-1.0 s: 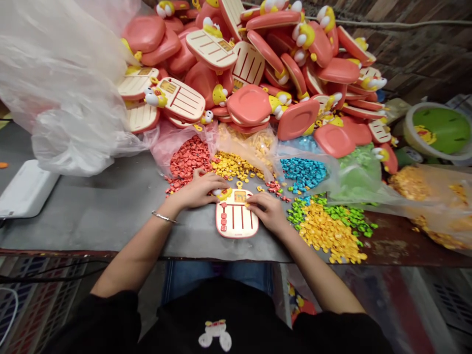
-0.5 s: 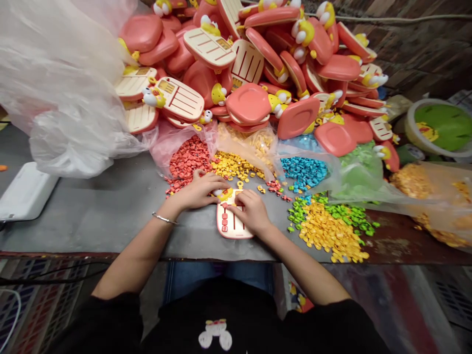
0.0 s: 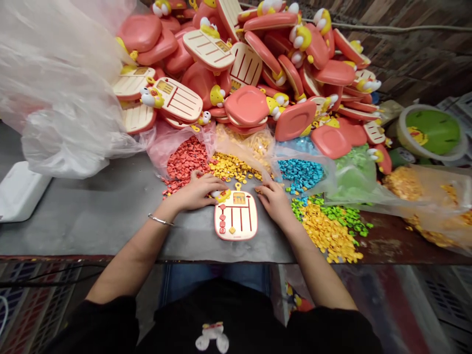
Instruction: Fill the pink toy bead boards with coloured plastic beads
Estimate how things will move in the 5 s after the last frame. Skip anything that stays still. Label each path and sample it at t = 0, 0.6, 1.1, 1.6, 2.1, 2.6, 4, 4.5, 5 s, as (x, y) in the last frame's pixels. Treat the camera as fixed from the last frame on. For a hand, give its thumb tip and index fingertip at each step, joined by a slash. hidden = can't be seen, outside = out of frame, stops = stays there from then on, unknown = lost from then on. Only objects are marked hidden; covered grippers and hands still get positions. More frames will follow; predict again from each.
right hand: (259, 192)/(253, 192) (248, 199)/(246, 201) (238, 207)/(234, 211) (245, 182)/(241, 183) (242, 180)/(240, 181) (247, 198)/(245, 201) (249, 201)/(247, 203) (231, 213)/(227, 211) (298, 180)/(294, 174)

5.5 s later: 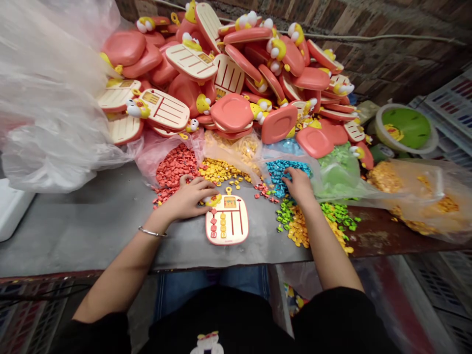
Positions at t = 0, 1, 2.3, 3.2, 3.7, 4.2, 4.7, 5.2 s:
right hand: (284, 177)/(283, 174) (231, 214)/(231, 214) (231, 235)/(226, 213) (280, 191)/(277, 192) (244, 200)/(238, 200) (243, 205)/(238, 207) (242, 211)/(239, 209) (236, 229)/(230, 217)

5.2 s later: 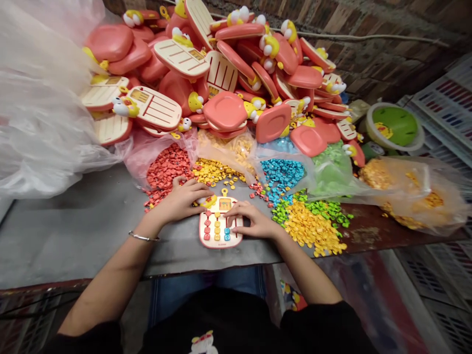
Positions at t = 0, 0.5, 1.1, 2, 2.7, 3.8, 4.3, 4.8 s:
right hand: (231, 230)/(225, 218) (275, 190)/(271, 188) (275, 187)/(270, 188) (236, 211)/(233, 212) (271, 198)/(267, 199) (235, 207)/(236, 210) (225, 215)/(223, 214) (278, 218)/(275, 212)

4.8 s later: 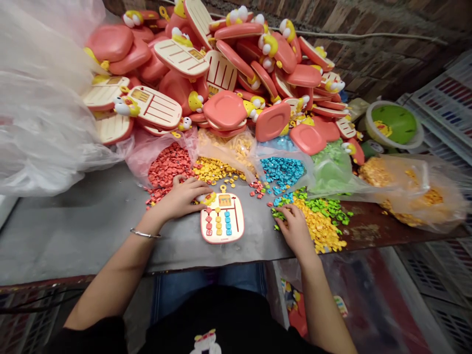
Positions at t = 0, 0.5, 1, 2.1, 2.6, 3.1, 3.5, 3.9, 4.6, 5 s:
green plastic bead: hidden hidden (236, 209) (237, 232) stops
right hand: (278, 215)/(274, 209) (244, 197)/(243, 196) (239, 203)/(236, 195) (235, 201)/(228, 200) (263, 206)/(257, 208) (249, 201)/(247, 201) (234, 203)/(232, 207) (264, 202)/(260, 200) (232, 197)/(231, 201) (270, 205)/(267, 207)

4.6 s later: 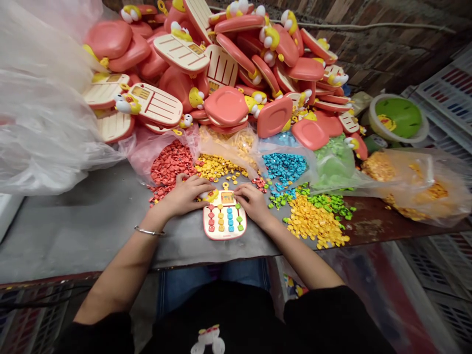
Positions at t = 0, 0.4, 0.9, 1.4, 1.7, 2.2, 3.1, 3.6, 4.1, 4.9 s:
pink and cream toy bead board: (224, 215) (225, 216) (224, 215) (224, 216) (224, 216) (224, 216) (232, 203) hidden hidden hidden
left hand: (212, 200)/(217, 192) (212, 202)/(217, 192) (212, 202)/(217, 192) (212, 201)/(217, 192) (212, 201)/(216, 193) (212, 200)/(216, 193) (210, 195)/(209, 169) (204, 181)/(207, 172) (202, 181)/(205, 173) (197, 179)/(202, 173)
right hand: (235, 194)/(234, 198) (273, 201)/(270, 203) (246, 186)/(239, 187) (235, 188)/(234, 191) (236, 196)/(235, 200) (234, 197)/(231, 192) (247, 192)/(246, 191) unknown

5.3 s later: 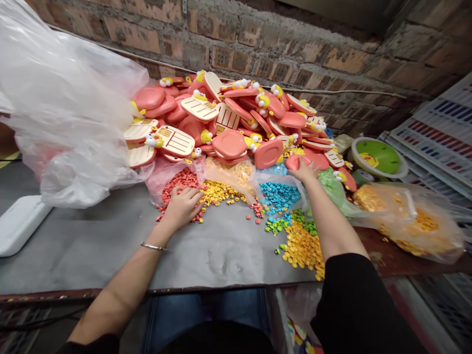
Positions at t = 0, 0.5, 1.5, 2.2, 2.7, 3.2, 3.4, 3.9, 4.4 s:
pink and cream toy bead board: (299, 164) (342, 170) (231, 239) stops
red plastic bead: hidden hidden hidden (237, 224) (218, 233) (218, 252) stops
left hand: (203, 202)/(206, 197) (205, 202)/(207, 198) (218, 228)/(221, 213) stops
right hand: (288, 170)/(302, 161) (344, 176)/(356, 168) (248, 213)/(244, 215) (237, 231)/(234, 227) (216, 241)/(213, 237) (257, 220)/(253, 222) (244, 219)/(241, 221) (234, 230)/(232, 226) (237, 227)/(234, 224)

